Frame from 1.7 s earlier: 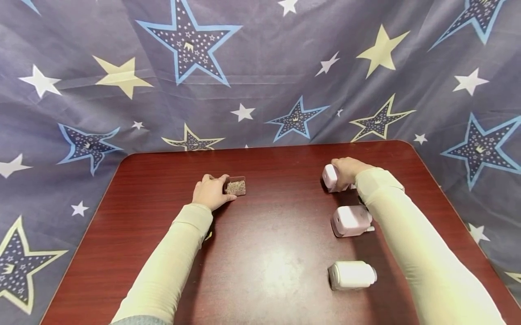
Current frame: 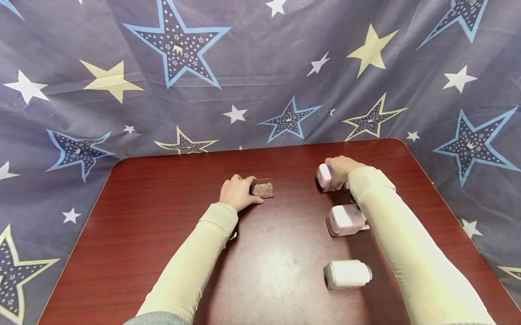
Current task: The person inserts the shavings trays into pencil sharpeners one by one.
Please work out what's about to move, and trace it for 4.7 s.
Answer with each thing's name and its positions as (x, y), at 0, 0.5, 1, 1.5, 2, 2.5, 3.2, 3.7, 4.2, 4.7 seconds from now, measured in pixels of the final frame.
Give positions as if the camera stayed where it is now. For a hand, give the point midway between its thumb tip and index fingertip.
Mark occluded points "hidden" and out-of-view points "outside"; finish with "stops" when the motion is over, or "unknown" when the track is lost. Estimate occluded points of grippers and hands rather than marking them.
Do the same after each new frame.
clear shavings tray with pencil shavings: (262, 189) (270, 188) (277, 188) (285, 187) (291, 186) (297, 185) (307, 186) (311, 184) (314, 183) (315, 182)
left hand: (253, 192) (261, 190) (268, 190) (275, 189) (281, 188) (286, 187) (296, 187) (301, 186) (305, 184) (310, 182)

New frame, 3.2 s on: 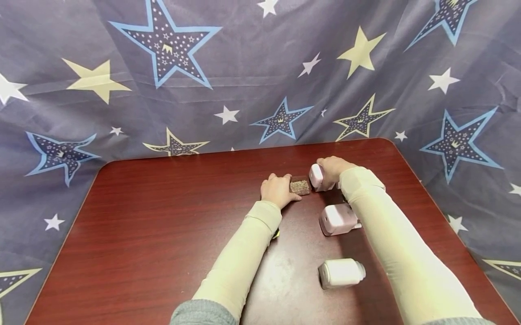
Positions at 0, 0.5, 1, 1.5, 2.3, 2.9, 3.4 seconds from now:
left hand: (288, 187) (294, 186) (298, 184) (302, 182) (306, 180) stops

